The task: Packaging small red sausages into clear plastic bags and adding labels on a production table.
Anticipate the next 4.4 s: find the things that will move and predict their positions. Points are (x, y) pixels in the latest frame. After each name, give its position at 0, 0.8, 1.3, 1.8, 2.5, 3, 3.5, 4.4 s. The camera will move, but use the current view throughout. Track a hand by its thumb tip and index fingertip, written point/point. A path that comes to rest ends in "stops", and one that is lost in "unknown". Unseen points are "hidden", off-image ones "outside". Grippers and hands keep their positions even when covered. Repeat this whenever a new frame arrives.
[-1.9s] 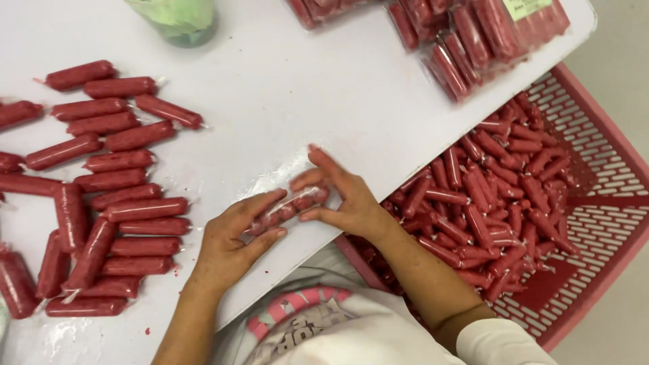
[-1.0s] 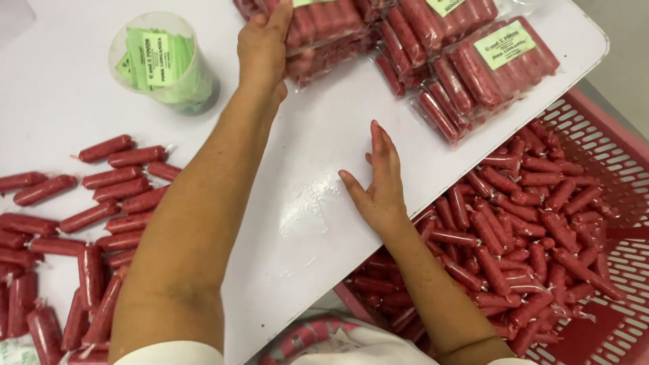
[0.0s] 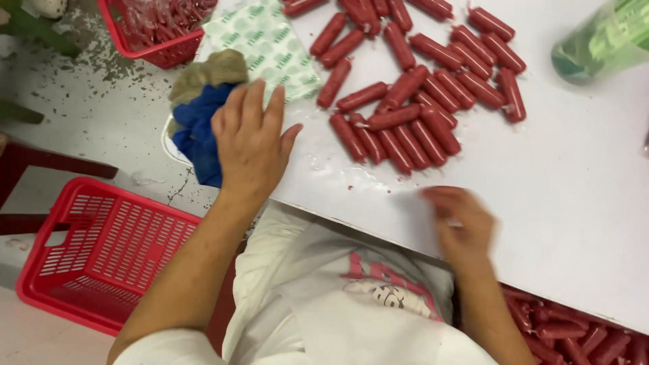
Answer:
clear plastic bag: hidden hidden (485, 123) (384, 238) (564, 214) (548, 210) (546, 206) (565, 208)
small red sausage: hidden hidden hidden hidden hidden (501, 175) (480, 188) (489, 162)
left hand: (296, 119)/(283, 96) (283, 89)/(277, 90) (352, 181)/(329, 115) (365, 269)/(361, 261) (448, 156)/(425, 126) (472, 148)/(484, 131) (458, 182)/(468, 190) (497, 141)/(502, 123)
right hand: (440, 208)/(433, 197) (288, 108)/(275, 97) (470, 121)/(469, 119) (497, 270)/(505, 288) (540, 249)/(547, 243) (507, 238)/(515, 223) (507, 223)/(505, 221) (517, 232)/(515, 211)

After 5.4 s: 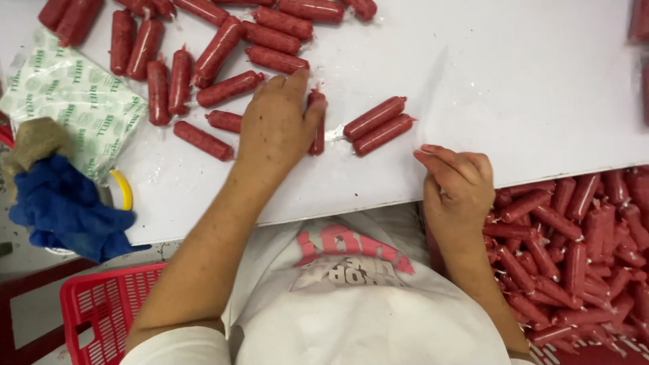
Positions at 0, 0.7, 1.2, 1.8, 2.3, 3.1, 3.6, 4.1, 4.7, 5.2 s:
clear plastic bag: (446, 112) (454, 117) (450, 114) (454, 109) (403, 102) (424, 97) (449, 84) (391, 101) (358, 116) (345, 123)
small red sausage: (383, 134) (383, 134) (383, 134) (383, 134) (355, 122) (387, 166) (402, 143) (418, 119) (385, 136) (382, 144)
small red sausage: (316, 124) (341, 95) (380, 126) hidden hidden hidden hidden hidden hidden hidden
small red sausage: hidden (283, 93) (293, 105) (383, 109) (342, 79) (367, 135) (386, 137) (400, 88) (371, 91) (363, 86)
small red sausage: (230, 88) (230, 88) (230, 88) (230, 88) (230, 88) (230, 88) (230, 88) (230, 88) (230, 88) (243, 85)
left hand: (325, 106)/(311, 76) (337, 122)/(348, 83) (309, 109)/(281, 73) (386, 128)/(367, 109) (350, 115)/(359, 95) (369, 180)/(363, 114) (391, 162)/(391, 111) (378, 159)/(378, 81) (376, 141)/(384, 117) (235, 81)/(254, 83)
right hand: (435, 167)/(418, 156) (444, 154)/(444, 140) (445, 155)/(440, 139) (446, 163)/(438, 141) (393, 169)/(383, 141) (408, 179)/(395, 118) (393, 169)/(385, 114) (346, 174)/(333, 126) (401, 115)/(408, 94) (400, 119)/(402, 92)

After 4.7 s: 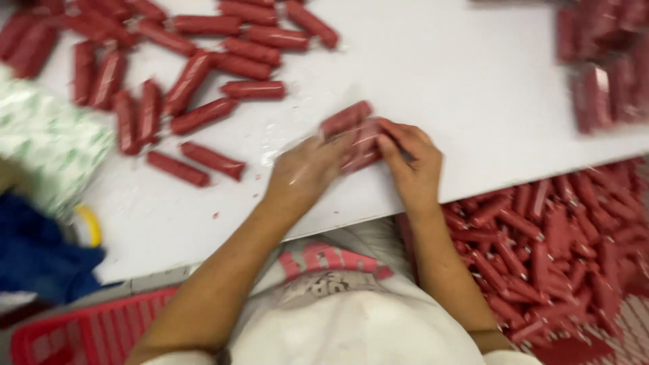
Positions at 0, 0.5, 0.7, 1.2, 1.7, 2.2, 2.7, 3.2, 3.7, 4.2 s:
clear plastic bag: (335, 142) (323, 149) (327, 149) (330, 149) (353, 137) (388, 119) (386, 129) (389, 125) (382, 128) (393, 139)
small red sausage: (362, 159) (359, 167) (361, 170) (362, 169) (381, 151) (416, 136) (417, 137) (425, 133) (416, 115) (422, 146)
small red sausage: (346, 119) (338, 114) (340, 118) (342, 116) (347, 102) (369, 95) (367, 98) (369, 100) (352, 119) (369, 110)
small red sausage: (203, 116) (218, 115) (224, 114) (281, 183) (335, 148) (395, 114) (394, 116) (401, 115) (385, 111) (400, 119)
small red sausage: (188, 83) (198, 78) (202, 76) (206, 96) stops
left hand: (354, 164)/(359, 141) (212, 113)/(231, 114) (210, 118)/(211, 117) (285, 192)/(281, 170) (306, 182)/(321, 155) (364, 152)/(360, 152) outside (354, 173)/(346, 116) (343, 184)/(340, 189) (407, 169)/(406, 115)
right hand: (375, 139)/(380, 119) (374, 143)/(374, 118) (376, 143)/(379, 115) (379, 142)/(379, 115) (412, 101)/(411, 62) (432, 72)/(420, 39) (442, 182)/(449, 154) (390, 154)/(379, 120) (353, 143)/(356, 130) (409, 199)/(404, 194)

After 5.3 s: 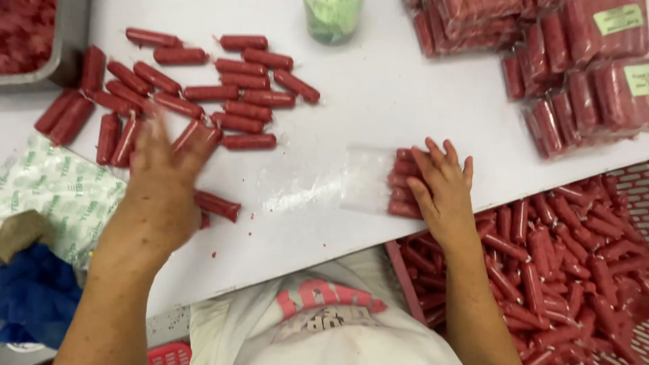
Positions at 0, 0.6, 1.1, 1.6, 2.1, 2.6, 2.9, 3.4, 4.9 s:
clear plastic bag: (393, 182) (403, 176) (398, 173) (405, 173) (414, 176) (408, 178) (406, 182) (395, 199) hidden
light green paper label: hidden hidden (313, 60) (390, 172) (415, 174) (420, 172) (418, 178) hidden hidden
small red sausage: (406, 209) (413, 202) (415, 200) (423, 195) (428, 198) (424, 199) (434, 200) hidden hidden
small red sausage: (408, 155) (421, 147) (416, 147) (419, 144) (422, 147) (418, 146) hidden hidden hidden
small red sausage: (403, 180) (412, 174) (414, 174) hidden hidden hidden hidden hidden hidden
left hand: (170, 203)/(209, 139) outside (299, 65)/(293, 75) (392, 172)/(373, 169) (408, 184)/(395, 180) (393, 180)/(391, 186) (375, 214)/(368, 207) (374, 239)/(369, 169) (354, 184)/(360, 166)
right hand: (415, 177)/(415, 150) (426, 177)/(426, 155) (404, 221)/(426, 145) (404, 216)/(429, 137) (410, 219)/(410, 160) (405, 222)/(404, 149) (393, 149)/(382, 137) (447, 204)/(430, 191) unknown

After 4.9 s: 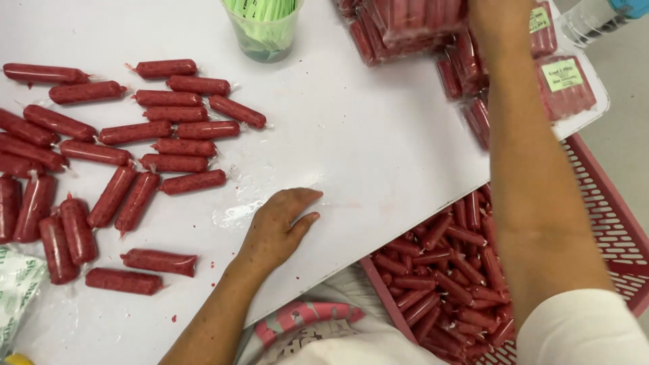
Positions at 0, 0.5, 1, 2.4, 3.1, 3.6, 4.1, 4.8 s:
clear plastic bag: hidden hidden hidden (324, 238) (325, 213) (340, 204) (346, 191) (338, 197)
small red sausage: (193, 182) (193, 182) (193, 182) (193, 182) (217, 177) (279, 197) (279, 197) (288, 207)
small red sausage: (159, 263) (159, 263) (159, 263) (159, 263) (159, 263) (208, 223) (253, 185) (273, 187)
left hand: (316, 214)/(320, 194) (313, 204)/(320, 188) (307, 206)/(323, 195) (302, 255)/(279, 274) (226, 186)/(233, 173) (187, 253)/(148, 229) (243, 205)/(238, 158) (302, 217)/(287, 190)

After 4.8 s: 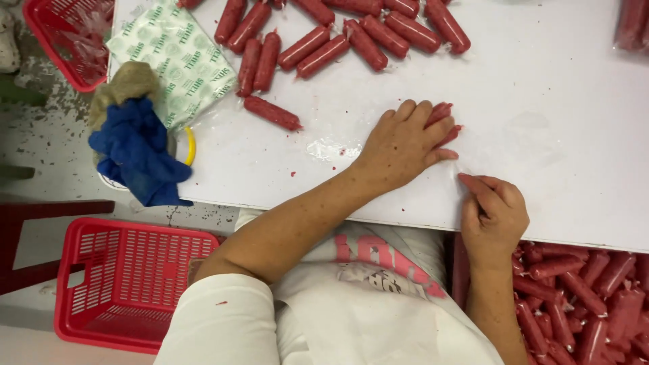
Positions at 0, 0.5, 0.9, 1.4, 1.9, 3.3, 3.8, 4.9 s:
clear plastic bag: (497, 157) (511, 150) (504, 153) (508, 153) (519, 152) (528, 153) (462, 170) (428, 157)
small red sausage: (446, 136) (444, 140) (444, 140) (444, 140) (444, 140) hidden (466, 189) (465, 186)
small red sausage: (436, 114) (423, 122) (453, 121) (434, 115) (430, 97) hidden hidden hidden
small red sausage: (272, 113) (321, 107) (444, 110) (431, 95) (440, 71) hidden hidden hidden
small red sausage: (322, 56) (322, 56) (322, 56) (386, 69) hidden hidden hidden hidden
left hand: (453, 153)/(450, 122) (307, 120)/(318, 98) (451, 143)/(447, 112) (400, 83)/(423, 50) (425, 103)/(440, 86) (476, 204)/(484, 163) (444, 224)/(452, 175) (359, 64)/(384, 62)
right hand: (478, 189)/(464, 179) (479, 195)/(456, 182) (469, 196)/(457, 179) (472, 204)/(454, 186) (480, 210)/(459, 183) (453, 201)/(464, 159) (407, 217)/(397, 176) (487, 174)/(508, 141)

